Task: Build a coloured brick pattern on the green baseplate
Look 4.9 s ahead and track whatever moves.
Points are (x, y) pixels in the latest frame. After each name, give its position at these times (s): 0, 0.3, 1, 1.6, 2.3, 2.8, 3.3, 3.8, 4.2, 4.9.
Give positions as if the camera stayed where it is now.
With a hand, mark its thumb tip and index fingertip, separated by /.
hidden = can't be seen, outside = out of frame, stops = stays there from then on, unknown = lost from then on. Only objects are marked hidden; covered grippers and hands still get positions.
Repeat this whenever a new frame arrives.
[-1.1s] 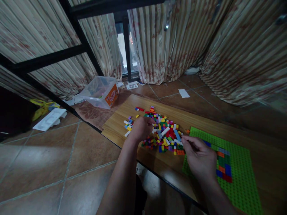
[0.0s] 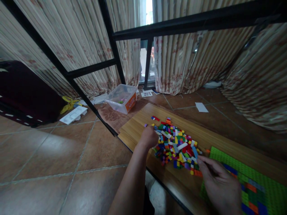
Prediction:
yellow brick: hidden hidden hidden hidden (245, 177) (237, 173) (232, 173) (232, 177) (232, 175) (232, 174)
tiny yellow brick: hidden hidden hidden hidden (252, 177) outside (272, 192) (251, 185) (248, 185) (247, 186)
left hand: (154, 133)/(156, 132) (147, 125)/(148, 123) (152, 124)/(153, 123) (165, 128)/(164, 128) (254, 180)/(243, 177) (237, 171)/(243, 175) (231, 170)/(237, 174) (234, 174)/(241, 181) (231, 171)/(238, 179) (230, 171)/(238, 178)
right hand: (199, 161)/(197, 158) (198, 160)/(197, 158) (204, 159)/(201, 157) (215, 161)/(209, 157) (262, 182)/(254, 177) outside (274, 193)/(269, 189) (256, 188)/(248, 184) (250, 188)/(242, 181) (250, 189)/(241, 182)

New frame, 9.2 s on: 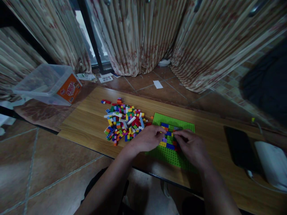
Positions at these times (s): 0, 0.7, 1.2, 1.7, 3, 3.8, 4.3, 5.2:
left hand: (163, 135)/(168, 136) (164, 133)/(167, 136) (162, 131)/(166, 133) (162, 131)/(165, 132) (162, 131)/(165, 133) (105, 103)/(107, 103) (101, 103)/(104, 104) (97, 104)/(100, 104)
right hand: (176, 135)/(172, 135) (176, 136)/(171, 136) (174, 134)/(175, 134) (173, 133)/(174, 134) (161, 135)/(158, 132) (139, 134)/(137, 132) (129, 135)/(131, 130) (128, 140)/(129, 137)

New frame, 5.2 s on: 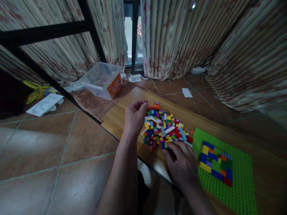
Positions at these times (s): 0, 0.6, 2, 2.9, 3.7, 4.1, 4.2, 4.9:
small lime green brick: hidden hidden (180, 129) (193, 133) (207, 140) (206, 143) (203, 143) hidden
blue strip with small coloured bricks: hidden hidden (173, 127) (189, 135) (200, 142) (192, 132) (185, 128) (185, 130)
left hand: (148, 105)/(151, 105) (145, 104)/(148, 104) (181, 135)/(183, 127) (198, 141)/(192, 138) (210, 149)/(200, 145) (199, 138)/(193, 134) (191, 133)/(186, 129) (191, 134)/(185, 128)
right hand: (166, 149)/(166, 145) (150, 150)/(146, 148) (184, 130)/(183, 125) (194, 137)/(192, 133) (213, 143)/(202, 140) (209, 145)/(203, 142) (202, 146)/(198, 144) (188, 138)/(185, 133)

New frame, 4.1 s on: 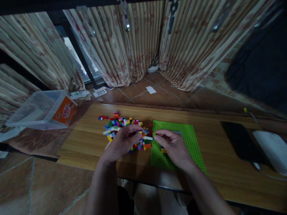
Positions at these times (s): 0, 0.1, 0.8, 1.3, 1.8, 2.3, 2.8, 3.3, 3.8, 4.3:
blue strip with small coloured bricks: (140, 132) (135, 130) (136, 132) (142, 136) (142, 134) (137, 131) (144, 134) (144, 134) (141, 132) (128, 129)
left hand: (145, 135)/(144, 132) (139, 133)/(138, 130) (137, 135)/(136, 130) (145, 139)/(142, 135) (139, 133)/(139, 130) (136, 129)/(138, 130) (146, 135)/(145, 133) (148, 138)/(147, 135) (142, 132)/(142, 130) (132, 128)/(131, 126)
right hand: (155, 137)/(153, 135) (153, 139)/(152, 138) (141, 137)/(140, 133) (142, 137)/(142, 136) (146, 135)/(145, 132) (142, 139)/(141, 135) (144, 136)/(143, 132) (144, 136)/(144, 135) (142, 132)/(142, 130) (139, 134)/(136, 131)

